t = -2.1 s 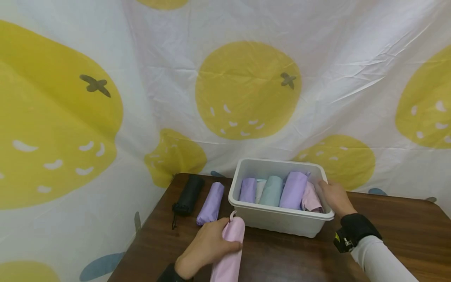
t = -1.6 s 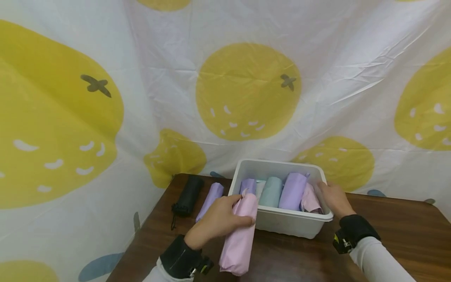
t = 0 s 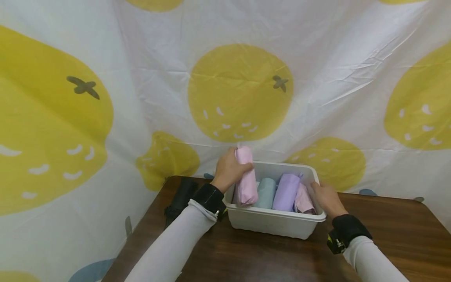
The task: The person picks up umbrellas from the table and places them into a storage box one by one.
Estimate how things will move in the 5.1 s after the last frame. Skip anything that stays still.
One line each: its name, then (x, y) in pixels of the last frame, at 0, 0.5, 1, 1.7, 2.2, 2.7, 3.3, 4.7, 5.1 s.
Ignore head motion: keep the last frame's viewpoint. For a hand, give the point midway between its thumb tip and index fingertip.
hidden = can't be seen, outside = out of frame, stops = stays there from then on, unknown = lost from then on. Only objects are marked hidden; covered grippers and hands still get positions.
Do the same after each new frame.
pink folded umbrella: (246, 176) (245, 181) (249, 185) (249, 187) stops
lavender folded umbrella: hidden (205, 196) (205, 196) (205, 196) (205, 196) (205, 196) hidden (210, 206) (208, 206)
left hand: (240, 158) (241, 162) (242, 166) (245, 170) (244, 167) (243, 168) (223, 164) (209, 193) (208, 195)

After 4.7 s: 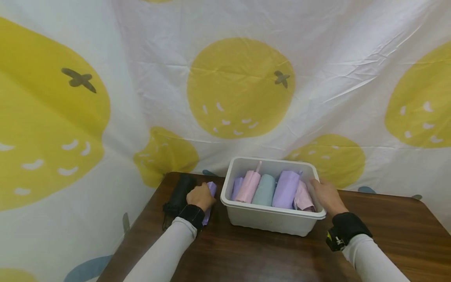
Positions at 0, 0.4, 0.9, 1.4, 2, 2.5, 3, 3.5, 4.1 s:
lavender folded umbrella: (209, 203) (207, 204) (206, 204) (205, 204) (207, 203) (210, 191) (211, 175) (226, 166) (249, 170)
left hand: (208, 190) (207, 192) (205, 193) (206, 193) (208, 190) (211, 179) (212, 163) (225, 154) (246, 157)

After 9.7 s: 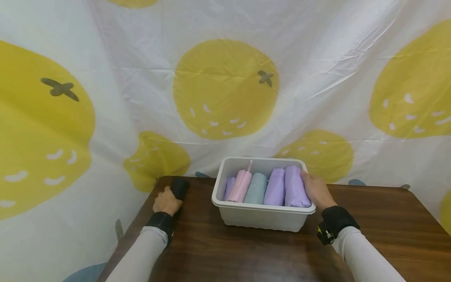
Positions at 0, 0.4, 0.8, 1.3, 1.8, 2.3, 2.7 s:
black folded umbrella: (175, 195) (175, 196) (180, 193) (187, 184) (193, 175) (208, 163) (223, 161)
left hand: (175, 193) (176, 194) (180, 189) (186, 179) (192, 171) (205, 160) (218, 156)

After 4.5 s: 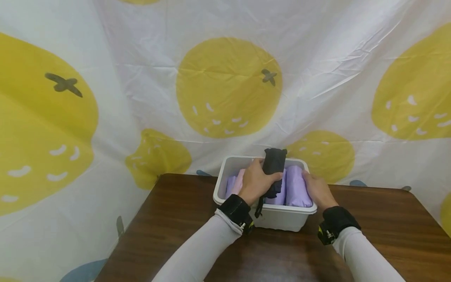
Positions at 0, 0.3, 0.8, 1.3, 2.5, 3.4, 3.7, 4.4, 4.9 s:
black folded umbrella: (272, 173) (274, 176) (277, 181) stops
left hand: (266, 164) (268, 168) (269, 171) (270, 174) (272, 178) (273, 180) (271, 177) (252, 168) (221, 163)

